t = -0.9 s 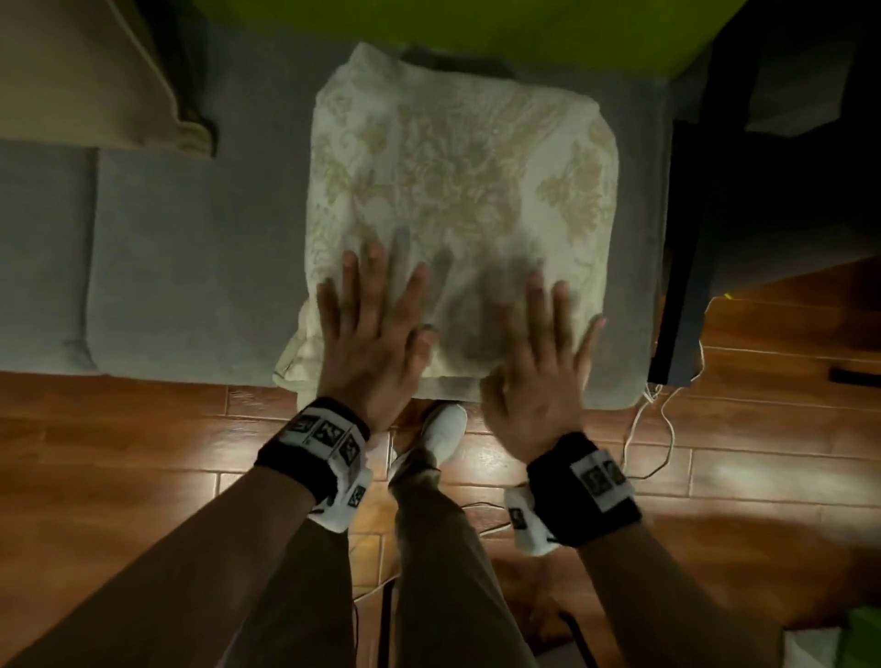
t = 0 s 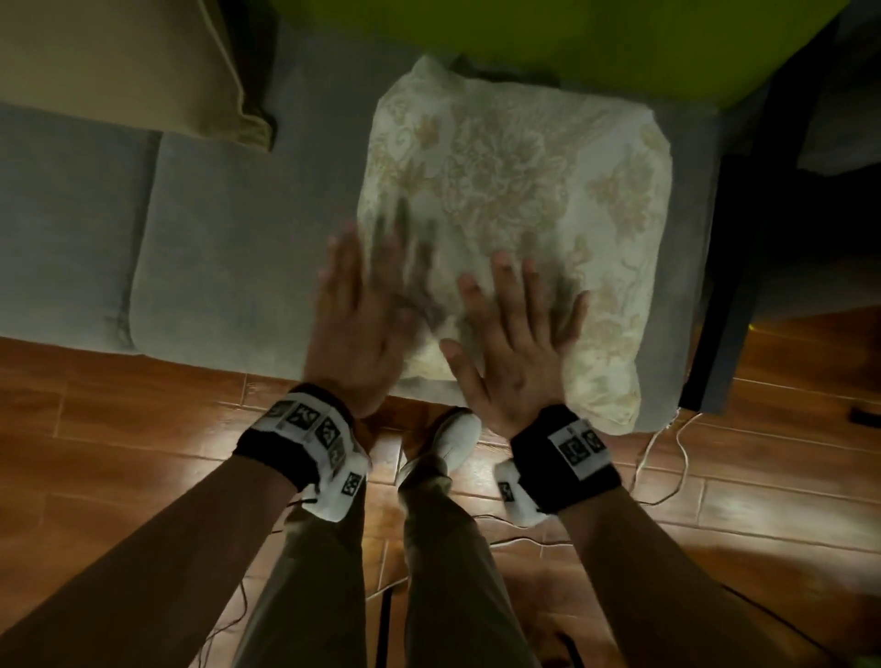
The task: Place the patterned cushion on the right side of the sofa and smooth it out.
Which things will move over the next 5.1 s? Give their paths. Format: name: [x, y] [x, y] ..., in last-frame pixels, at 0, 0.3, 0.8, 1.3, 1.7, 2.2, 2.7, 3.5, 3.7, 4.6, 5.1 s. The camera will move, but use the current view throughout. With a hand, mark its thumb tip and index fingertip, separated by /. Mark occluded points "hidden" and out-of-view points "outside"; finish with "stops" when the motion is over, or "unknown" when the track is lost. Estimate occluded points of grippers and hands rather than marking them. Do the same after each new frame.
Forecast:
cream floral patterned cushion: [509, 237] [509, 237] [509, 237] [509, 237] [509, 237] [505, 253] [501, 256] [496, 259] [500, 257] [496, 246] [496, 246]
left hand: [408, 310]/[394, 241] [450, 320]/[443, 264] [435, 303]/[417, 255] [497, 252]/[478, 180] [461, 197]/[437, 151] [416, 66]/[427, 77] [461, 110]/[463, 96] [373, 46]/[408, 62] [375, 38]/[373, 45] [533, 219]/[529, 139] [510, 210]/[502, 136]
right hand: [453, 339]/[471, 274] [498, 329]/[528, 280] [636, 390]/[653, 358] [561, 281]/[588, 218] [635, 282]/[644, 239] [658, 149]/[648, 169] [650, 196]/[637, 213] [715, 104]/[695, 124] [720, 113]/[720, 128] [592, 206]/[599, 155] [559, 180]/[541, 132]

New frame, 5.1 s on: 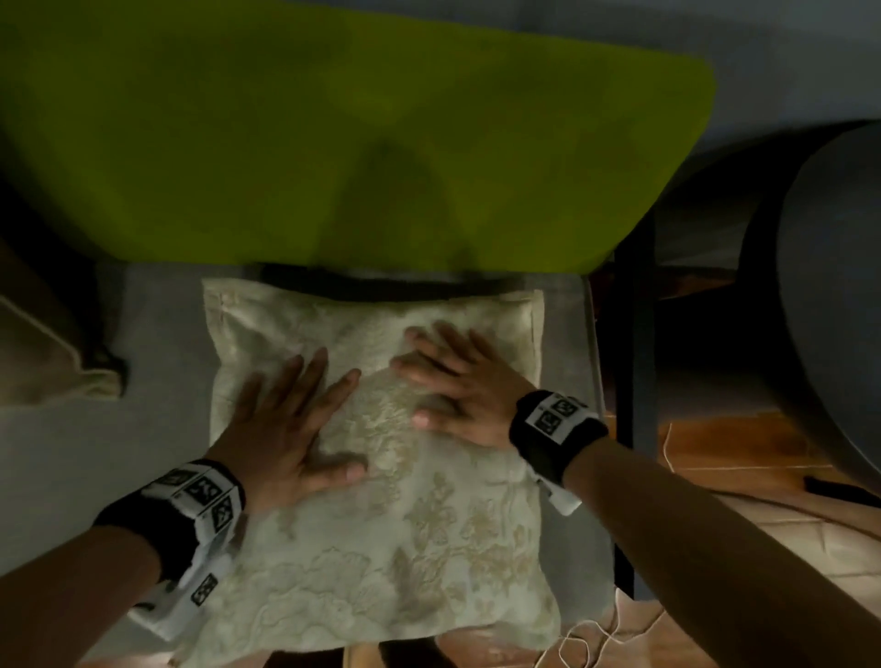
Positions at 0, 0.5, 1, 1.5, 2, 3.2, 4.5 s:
cream floral patterned cushion: [377, 461] [391, 472] [384, 473] [363, 485] [372, 480] [372, 483] [495, 270]
left hand: [362, 469]/[353, 374] [239, 368]/[238, 371] [200, 312]/[188, 305] [332, 400]/[357, 342] [249, 297]/[239, 294] [241, 412]/[244, 410] [402, 353]/[344, 238]
right hand: [415, 417]/[395, 362] [440, 403]/[441, 335] [443, 418]/[448, 341] [416, 389]/[392, 342] [524, 308]/[528, 286] [527, 409]/[534, 388] [601, 360]/[654, 257]

